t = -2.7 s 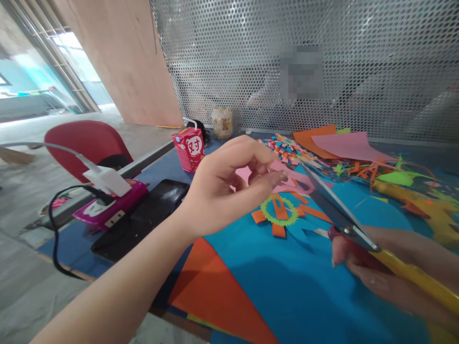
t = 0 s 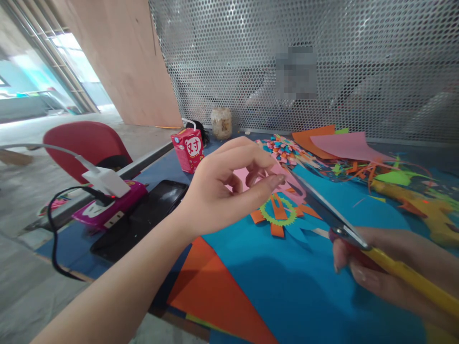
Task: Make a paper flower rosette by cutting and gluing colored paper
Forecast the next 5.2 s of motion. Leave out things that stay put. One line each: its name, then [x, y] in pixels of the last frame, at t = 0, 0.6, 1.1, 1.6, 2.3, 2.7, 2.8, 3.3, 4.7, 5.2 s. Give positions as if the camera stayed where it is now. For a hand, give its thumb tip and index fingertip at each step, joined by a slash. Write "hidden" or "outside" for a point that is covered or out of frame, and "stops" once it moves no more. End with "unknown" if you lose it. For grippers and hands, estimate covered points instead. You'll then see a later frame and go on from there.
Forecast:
yellow and red handled scissors: hidden hidden hidden [362, 245] [359, 246] [357, 247] [357, 247] [359, 250] [355, 251] [349, 251]
small pink paper cutout: [288, 183] [287, 183] [287, 181] [287, 182] [288, 181] [293, 186] [294, 188] [292, 191] [301, 202] [304, 210]
left hand: [282, 183]/[280, 183] [280, 178]/[276, 181] [271, 168]/[271, 174] [271, 168]/[273, 174] [276, 171]/[285, 152] [278, 175]/[280, 168] [280, 177]/[281, 170] [282, 181]/[285, 173] [286, 195]/[291, 184] [290, 202]/[297, 192]

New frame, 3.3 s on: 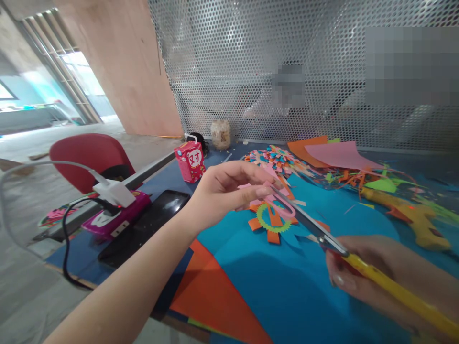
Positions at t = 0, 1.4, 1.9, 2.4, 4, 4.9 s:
yellow and red handled scissors: [344, 253] [343, 255] [338, 255] [340, 256] [337, 256] [333, 250]
small pink paper cutout: [280, 202] [288, 210] [291, 218] [291, 218] [291, 219] [286, 214]
left hand: [272, 192]/[274, 186] [276, 205]/[279, 195] [280, 210]/[285, 202] [282, 210]/[285, 202] [282, 213]/[286, 204] [279, 212]/[283, 202]
right hand: [320, 278]/[341, 282] [320, 277]/[345, 286] [314, 271]/[328, 278] [318, 277]/[333, 284] [317, 276]/[334, 285] unknown

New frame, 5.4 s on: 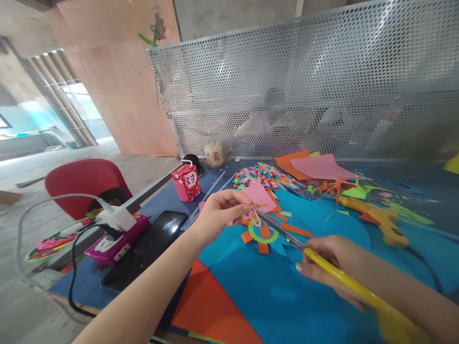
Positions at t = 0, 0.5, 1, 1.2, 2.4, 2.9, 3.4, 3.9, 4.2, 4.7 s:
yellow and red handled scissors: [308, 252] [315, 236] [321, 222] [325, 212] [339, 197] [349, 195] [348, 194] [343, 193] [347, 193] [350, 192]
small pink paper cutout: [254, 216] [247, 206] [245, 200] [251, 183] [305, 177] [306, 198] [307, 199] [306, 195] [304, 178] hidden
left hand: [253, 208]/[249, 207] [250, 204]/[246, 204] [248, 192]/[240, 195] [257, 181]/[251, 186] [299, 167]/[298, 170] [309, 186]/[295, 191] [306, 205]/[299, 193] [301, 197]/[301, 195] [306, 176]/[305, 176] [308, 160]/[304, 157]

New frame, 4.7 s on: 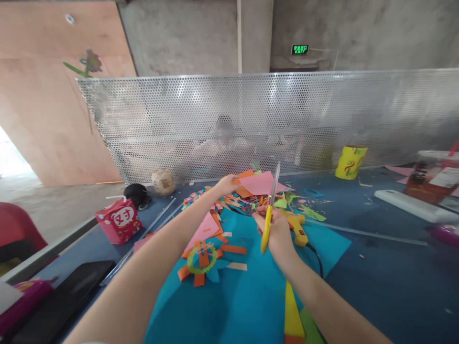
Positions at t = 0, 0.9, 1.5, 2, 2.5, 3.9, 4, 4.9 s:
yellow and red handled scissors: [270, 209] [263, 213] [259, 216] [257, 219] [252, 223] [238, 245] [241, 245] [237, 252]
slotted orange paper piece: [203, 256] [203, 256] hidden hidden hidden [207, 267] [208, 263] [172, 221]
left hand: [244, 183]/[243, 180] [196, 259]/[206, 250] [204, 273]/[213, 242] [192, 267]/[205, 241] [185, 263]/[190, 244] [198, 260]/[206, 245] [197, 245]/[207, 236] [164, 219]/[162, 223]
right hand: [252, 211]/[254, 211] [250, 211]/[250, 212] [245, 218]/[246, 217] [243, 221]/[243, 219] [236, 233]/[239, 229] [212, 271]/[220, 265] [214, 263]/[219, 257] unknown

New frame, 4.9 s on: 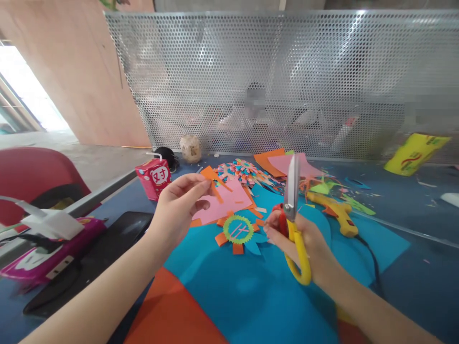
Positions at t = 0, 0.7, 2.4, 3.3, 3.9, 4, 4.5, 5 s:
yellow and red handled scissors: [287, 227] [280, 231] [282, 249] [286, 248] [285, 248] [285, 248] [281, 247] [280, 246]
slotted orange paper piece: [214, 183] [224, 191] [225, 190] [223, 190] [223, 190] [223, 190] [223, 191] [224, 194]
left hand: [212, 179]/[208, 182] [223, 192]/[217, 192] [213, 189]/[212, 203] stops

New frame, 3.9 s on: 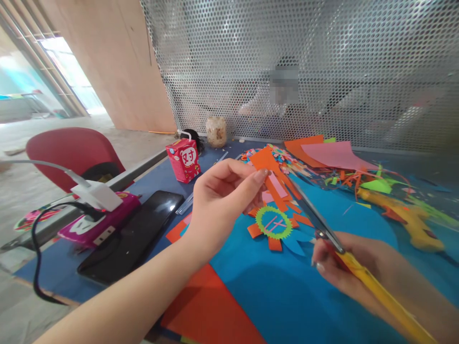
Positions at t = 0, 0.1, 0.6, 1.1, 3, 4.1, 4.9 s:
slotted orange paper piece: [272, 173] [272, 173] [272, 174] [274, 178] [276, 179] [277, 181] [280, 180]
left hand: [265, 172]/[261, 185] [264, 171]/[261, 184] [265, 171]/[260, 183] [267, 173]/[260, 185] [268, 176]/[264, 187] [271, 176]/[265, 188] [274, 180]/[268, 191]

